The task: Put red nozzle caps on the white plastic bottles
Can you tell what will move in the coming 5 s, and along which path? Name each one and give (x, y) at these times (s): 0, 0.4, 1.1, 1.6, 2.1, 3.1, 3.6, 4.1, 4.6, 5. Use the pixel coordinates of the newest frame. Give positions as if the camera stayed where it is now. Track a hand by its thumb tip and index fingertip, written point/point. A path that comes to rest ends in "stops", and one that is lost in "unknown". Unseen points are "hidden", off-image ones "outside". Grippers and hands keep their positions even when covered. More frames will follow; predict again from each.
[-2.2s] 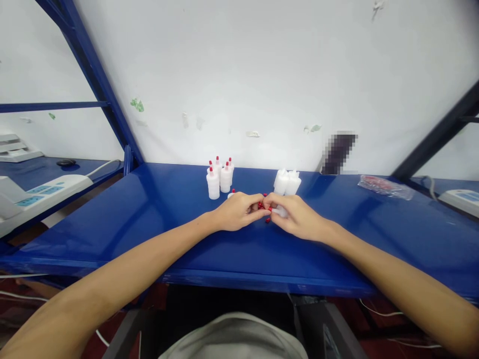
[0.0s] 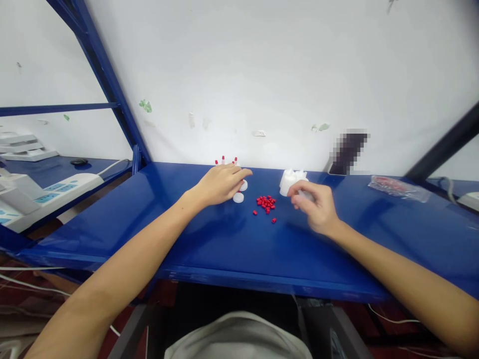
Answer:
white plastic bottle: (305, 200) (303, 203) (298, 206) (297, 208) (300, 209) (291, 212) (287, 204) (271, 196) (257, 189) (246, 183)
red nozzle cap: (255, 212) (255, 212) (255, 212) hidden hidden hidden hidden (280, 214) (257, 192) (242, 178)
left hand: (242, 182)/(249, 177) (241, 186)/(241, 188) (265, 215)/(253, 213) (279, 222)/(262, 224) (279, 202)/(278, 201) (278, 208)/(289, 205) (278, 205)/(283, 204) (279, 217)/(286, 217) (282, 219)/(285, 218) (248, 179)/(243, 178)
right hand: (292, 197)/(291, 201) (302, 198)/(291, 201) (293, 199)/(287, 207) (286, 190)/(291, 209) (295, 192)/(295, 203) (281, 207)/(281, 213) (275, 205)/(274, 209) (276, 217)/(281, 222) (279, 218)/(283, 226) (275, 205)/(276, 215)

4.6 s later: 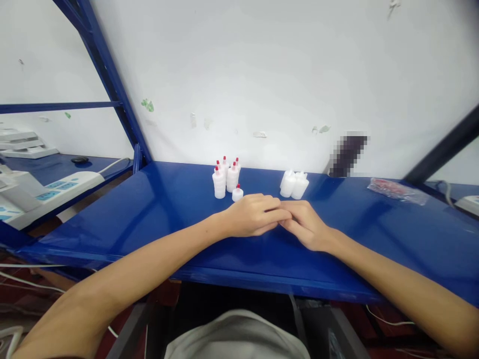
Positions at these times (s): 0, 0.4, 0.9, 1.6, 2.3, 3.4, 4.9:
white plastic bottle: (257, 189) (246, 184) (236, 172) hidden hidden hidden hidden
white plastic bottle: hidden hidden hidden hidden (321, 169) (306, 174) (301, 197)
red nozzle cap: (257, 193) (243, 179) hidden hidden hidden hidden hidden
left hand: (281, 220)/(284, 219) (248, 180)/(243, 179) (241, 183)/(238, 181) (235, 180)/(233, 175) (268, 212)/(269, 214) (266, 209)/(269, 213) (272, 220)/(277, 221)
right hand: (279, 219)/(282, 227) (274, 206)/(276, 216) (274, 208)/(277, 220) (275, 209)/(278, 220) (320, 172)/(323, 165) (301, 176)/(303, 164) (299, 182)/(298, 184)

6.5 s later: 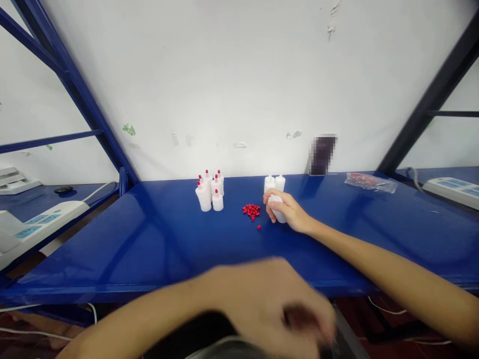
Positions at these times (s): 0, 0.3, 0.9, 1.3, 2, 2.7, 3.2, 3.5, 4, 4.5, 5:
white plastic bottle: (278, 207) (278, 207) (270, 206) (268, 212) (268, 214) (269, 214) (202, 181) (208, 187) hidden hidden hidden
white plastic bottle: hidden hidden hidden hidden hidden hidden (277, 204) (278, 204) (276, 202) (270, 206) (269, 215)
red nozzle cap: hidden hidden (258, 218) (256, 211) (256, 213) (226, 192) (207, 179) hidden hidden hidden hidden
red nozzle cap: hidden hidden hidden hidden hidden hidden (230, 221) (230, 221) (230, 221) (238, 219) (247, 217)
right hand: (267, 203)/(267, 206) (267, 199)/(267, 205) (260, 206)/(265, 210) (259, 217)/(262, 218) (259, 221)/(263, 221) (255, 217)/(269, 226) (255, 218)/(271, 211) (260, 209)/(272, 209) (264, 203)/(265, 205) (260, 207)/(257, 203) (257, 217)/(264, 220)

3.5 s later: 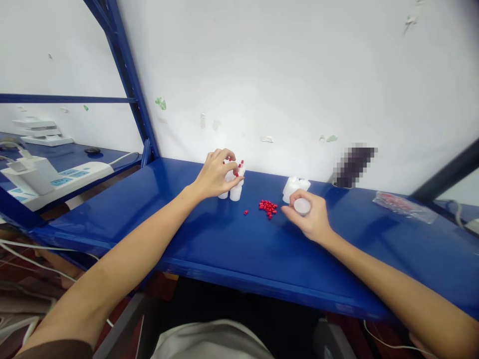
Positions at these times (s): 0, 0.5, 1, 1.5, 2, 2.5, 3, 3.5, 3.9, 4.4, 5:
white plastic bottle: (302, 205) (299, 203) (291, 206) (288, 215) (288, 217) (267, 200) (247, 184) (227, 169) (230, 173) (228, 200) (237, 214)
red nozzle cap: (246, 212) (246, 212) (256, 212) (269, 211) (283, 211) hidden hidden hidden hidden (226, 210) hidden
left hand: (242, 178)/(235, 175) (249, 178)/(244, 181) (253, 213)/(248, 211) (282, 211)/(281, 214) (286, 205)/(287, 215) (283, 219)/(289, 218) (282, 221)/(289, 217) (237, 165)/(235, 165) (241, 172)/(240, 170) (239, 166)/(239, 168) (259, 183)/(253, 190)
right hand: (282, 207)/(293, 210) (285, 201)/(285, 204) (279, 205)/(276, 201) (275, 215)/(281, 219) (277, 219)/(276, 223) (281, 211)/(284, 227) (281, 213)/(278, 222) (280, 207)/(278, 216) (279, 208)/(279, 217) (278, 210)/(278, 219) (288, 208)/(281, 215)

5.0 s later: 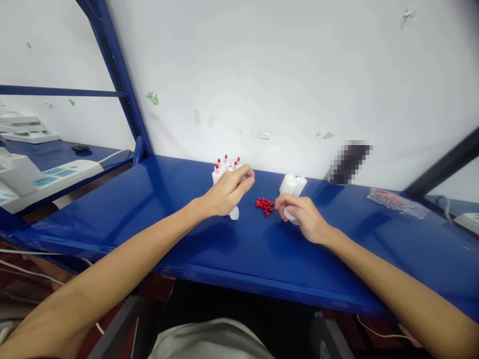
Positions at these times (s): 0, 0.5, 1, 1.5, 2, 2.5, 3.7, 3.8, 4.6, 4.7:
white plastic bottle: (234, 212) (219, 219) (222, 131) (220, 167) hidden hidden hidden hidden hidden hidden
left hand: (255, 180)/(250, 187) (226, 222)/(221, 221) (226, 129)/(226, 129) (226, 175)/(235, 159) (229, 182)/(243, 170) (227, 182)/(241, 173) (265, 215)/(269, 215) (266, 215)/(268, 217) (270, 213)/(275, 212) (272, 212)/(274, 211)
right hand: (285, 206)/(278, 213) (284, 206)/(280, 216) (284, 204)/(284, 218) (285, 201)/(285, 215) (283, 200)/(285, 215) (282, 199)/(285, 215) (283, 195)/(279, 209) (283, 197)/(279, 211) (272, 209)/(273, 222) (271, 208)/(275, 222)

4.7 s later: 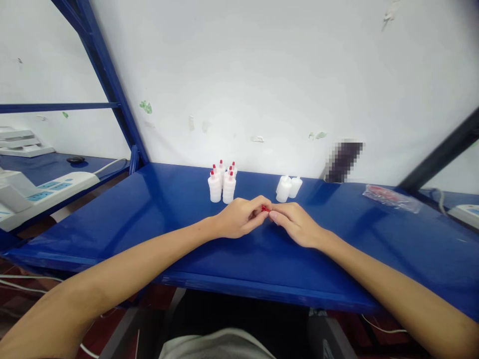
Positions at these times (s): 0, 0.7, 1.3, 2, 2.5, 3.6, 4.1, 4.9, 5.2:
white plastic bottle: hidden hidden (260, 228) hidden hidden (226, 206) (226, 206) (219, 204) (216, 201)
red nozzle cap: (265, 208) hidden hidden hidden hidden (227, 199) (222, 197) (217, 195) hidden
left hand: (268, 216)/(270, 214) (268, 225)/(272, 223) (264, 223)/(254, 222) (256, 211)/(261, 211) (265, 218)/(267, 214) (274, 219)/(276, 215) (227, 188)/(223, 194) (219, 197)/(212, 201) (218, 184)/(208, 194)
right hand: (267, 212)/(272, 225) (266, 219)/(272, 231) (273, 214)/(274, 228) (272, 214)/(271, 212) (268, 217)/(267, 219) (269, 217)/(269, 218) (281, 201)/(280, 206) (270, 213)/(269, 219) (269, 216)/(267, 220)

